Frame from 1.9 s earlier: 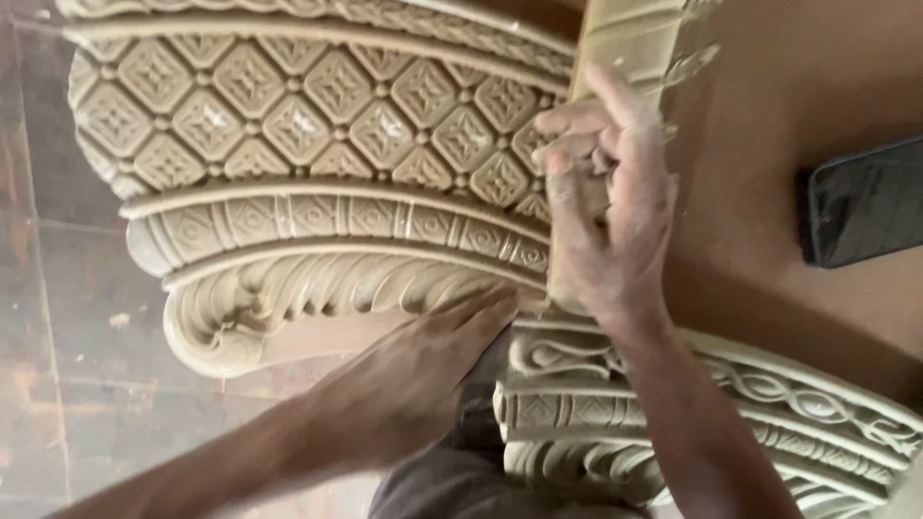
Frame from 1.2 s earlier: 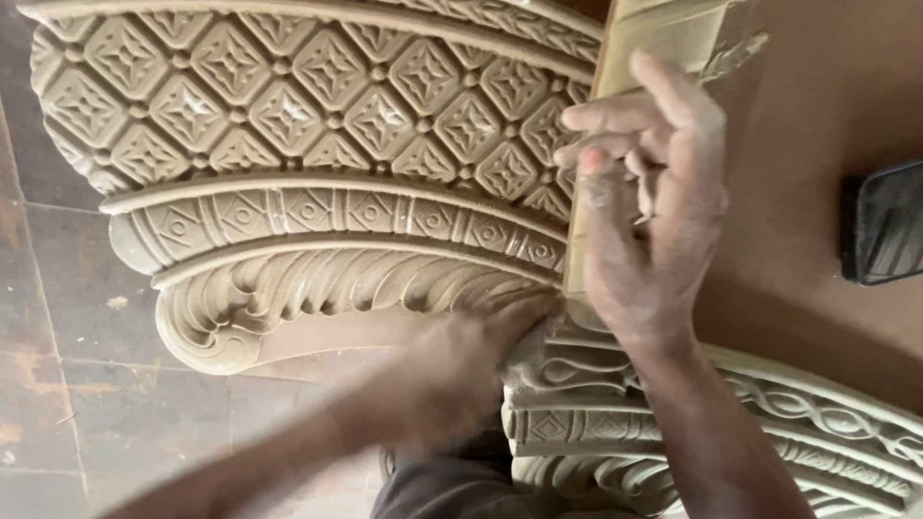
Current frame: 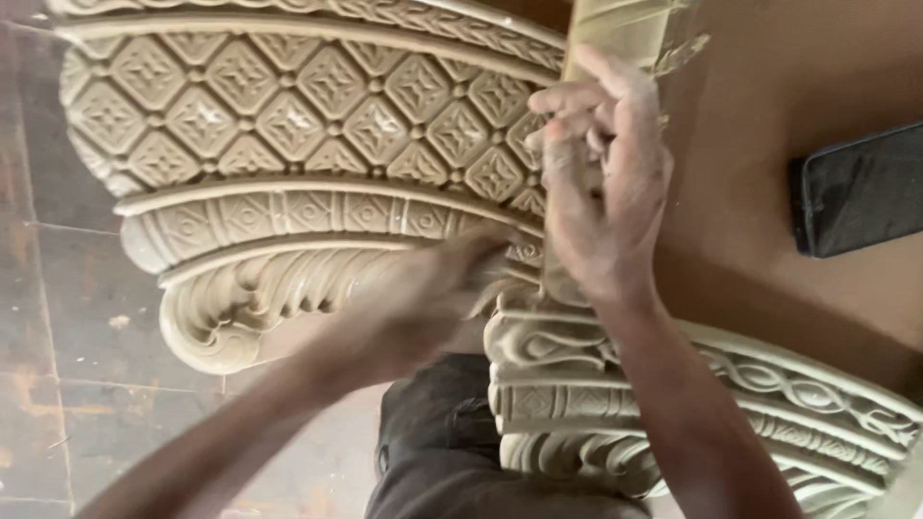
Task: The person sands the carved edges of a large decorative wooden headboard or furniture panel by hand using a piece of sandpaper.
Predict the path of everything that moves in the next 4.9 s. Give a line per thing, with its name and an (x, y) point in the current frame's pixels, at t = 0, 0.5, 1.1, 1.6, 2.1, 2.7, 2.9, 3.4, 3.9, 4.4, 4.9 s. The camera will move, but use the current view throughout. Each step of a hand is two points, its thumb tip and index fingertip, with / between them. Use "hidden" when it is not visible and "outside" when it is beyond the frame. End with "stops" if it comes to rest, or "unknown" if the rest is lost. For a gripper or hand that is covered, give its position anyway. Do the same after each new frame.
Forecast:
folded grey sandpaper: (487, 268) (501, 327) (311, 264) (291, 188) (368, 55) outside outside (516, 30) (517, 36) (512, 33) (514, 20)
black smartphone: (865, 192) (865, 192) (865, 192) (865, 192) (865, 192) (865, 192) (865, 192) outside (735, 8) outside outside
left hand: (475, 295)/(495, 253) (511, 322)/(500, 281) (299, 244)/(337, 251) (319, 162)/(352, 168) outside outside outside (918, 189)/outside unknown
right hand: (553, 114)/(584, 60) (618, 135)/(637, 98) (616, 60)/(658, 5) (304, 229)/(360, 118) (383, 67)/(414, 50) outside outside (504, 10)/(530, 46) (497, 15)/(526, 54) (489, 7)/(516, 47) outside/(524, 32)

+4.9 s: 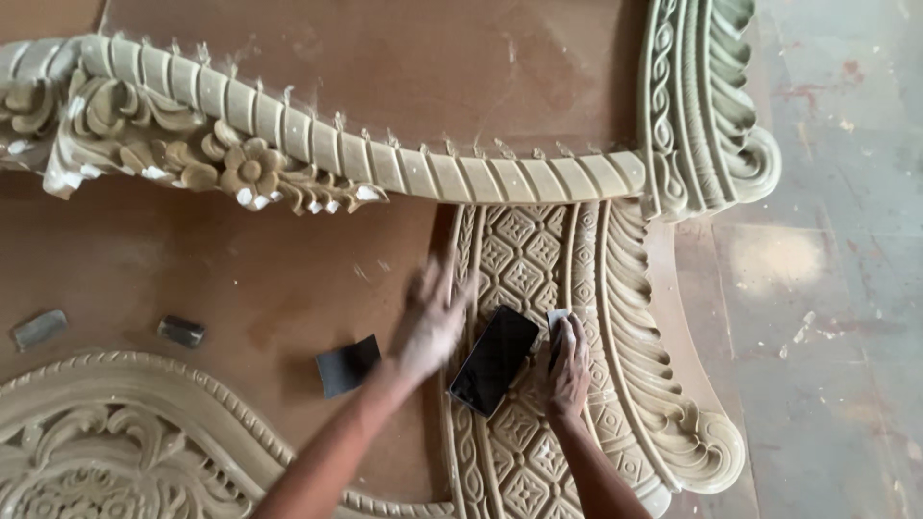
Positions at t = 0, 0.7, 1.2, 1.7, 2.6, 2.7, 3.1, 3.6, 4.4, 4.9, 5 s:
folded grey sandpaper: (558, 326) (679, 288) outside outside outside outside outside outside outside outside outside
hinged wooden lid with carved edge: (418, 72) (494, 60) outside outside outside outside outside stops
left hand: (459, 317)/(481, 274) (413, 99)/(447, 86) outside outside outside outside outside outside outside outside outside
right hand: (545, 342)/(563, 317) (659, 305)/(694, 266) outside outside outside outside outside outside outside outside outside

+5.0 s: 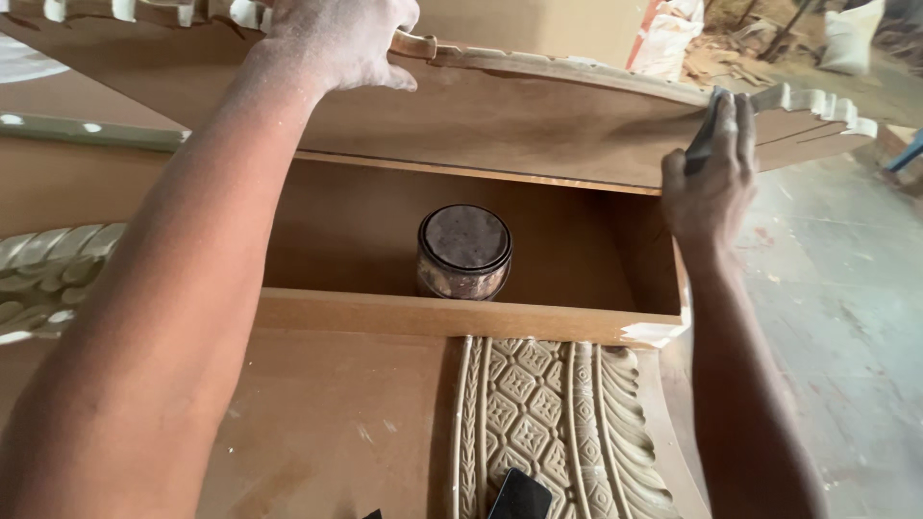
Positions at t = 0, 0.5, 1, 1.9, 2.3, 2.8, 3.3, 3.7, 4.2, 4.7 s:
folded grey sandpaper: (707, 133) (503, 72) (460, 66) (456, 134) (480, 68) (611, 103) (497, 74) (458, 61) (457, 41) (454, 49)
hinged wooden lid with carved edge: (469, 115) (448, 121) (425, 121) (424, 120) (437, 121) (450, 125) (446, 121) (403, 115) stops
left hand: (413, 90)/(396, 30) (413, 96)/(395, 29) (411, 96)/(384, 33) (415, 94)/(391, 30) (415, 95)/(395, 28) (422, 102)/(398, 46) (353, 81)/outside (294, 65)/(250, 1) (296, 62)/outside (293, 67)/outside
right hand: (679, 149)/(729, 86) (535, 134)/(505, 56) (504, 135)/(465, 55) (490, 163)/(460, 91) (506, 132)/(491, 45) (590, 152)/(619, 85) (512, 139)/(499, 43) (442, 107)/(480, 31) (460, 61)/(484, 19) (472, 66)/(486, 26)

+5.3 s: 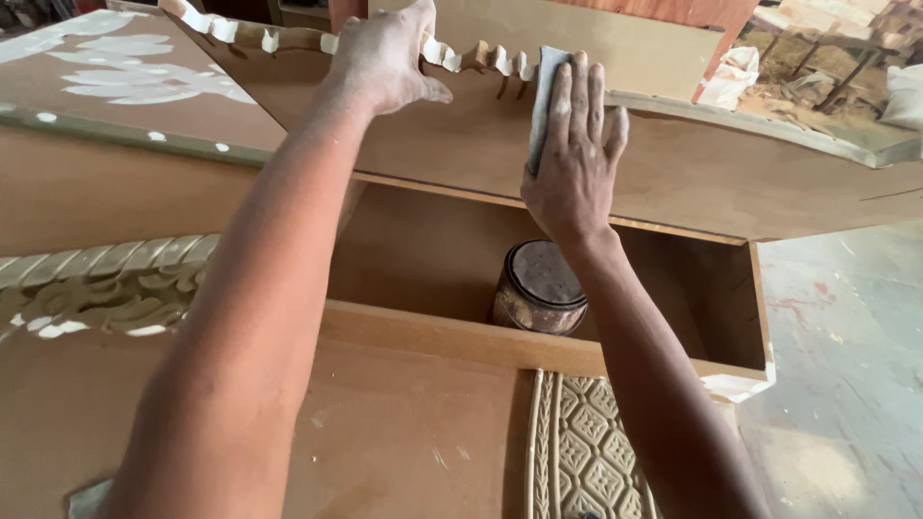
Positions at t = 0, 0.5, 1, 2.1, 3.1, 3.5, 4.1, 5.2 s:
folded grey sandpaper: (547, 104) (544, 97) (540, 88) (534, 86) (557, 99) (552, 97) (570, 72) (544, 56)
hinged wooden lid with carved edge: (516, 144) (500, 139) hidden (499, 137) (504, 134) (499, 138) (502, 141) (491, 140)
right hand: (551, 155)/(572, 67) (563, 149)/(572, 54) (550, 122)/(563, 41) (547, 133)/(559, 33) (583, 140)/(570, 59) (577, 132)/(559, 56) (568, 119)/(577, 32) (543, 114)/(538, 28)

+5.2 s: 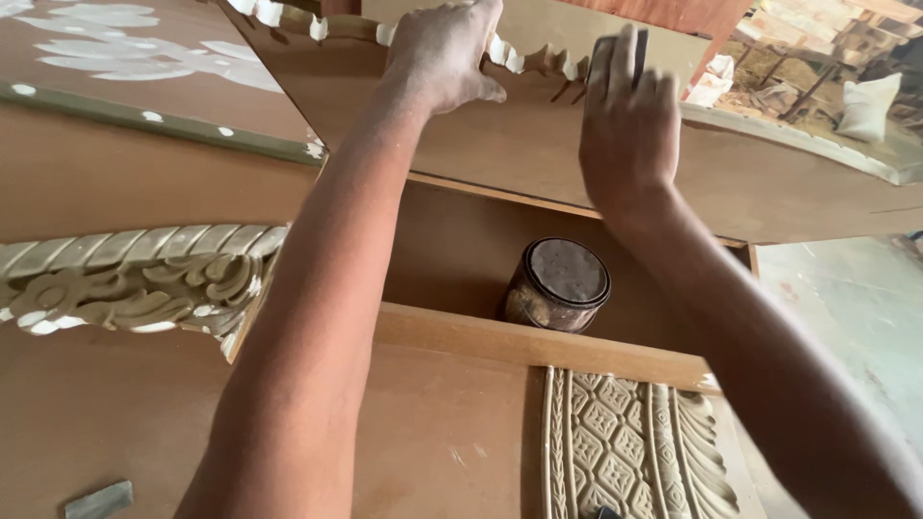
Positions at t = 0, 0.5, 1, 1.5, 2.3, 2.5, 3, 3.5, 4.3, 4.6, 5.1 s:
folded grey sandpaper: (617, 61) (621, 51) (624, 42) (627, 53) (632, 74) (634, 80) (589, 59) (592, 73) (589, 57) (596, 46) (577, 96)
hinged wooden lid with carved edge: (551, 141) (546, 140) (548, 131) (543, 141) (549, 144) (547, 142) (537, 145) (536, 141) (538, 142) (540, 143) (529, 144)
left hand: (498, 100)/(479, 30) (500, 90)/(477, 61) (503, 67)/(478, 40) (493, 81)/(473, 55) (497, 95)/(477, 60) (486, 95)/(467, 35) (490, 98)/(472, 27) (497, 102)/(476, 32) (488, 103)/(467, 40) (494, 103)/(475, 38) (491, 106)/(468, 42)
right hand: (607, 119)/(616, 32) (619, 91)/(618, 34) (608, 94)/(611, 54) (606, 84)/(606, 57) (598, 199)/(595, 136) (629, 152)/(620, 71) (566, 108)/(599, 57) (565, 120)/(604, 72) (579, 82)/(600, 65) (578, 83)/(601, 58) (563, 136)/(587, 100)

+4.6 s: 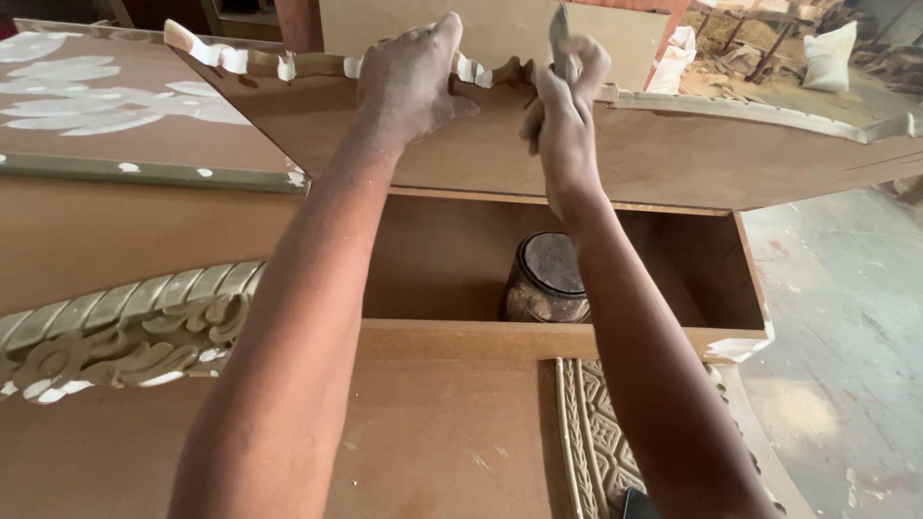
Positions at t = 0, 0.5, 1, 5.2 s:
folded grey sandpaper: (561, 46) (550, 96) (559, 119) (575, 28)
right hand: (550, 83)/(567, 57) (542, 135)/(560, 98) (537, 159)/(552, 135) (584, 71)/(573, 26)

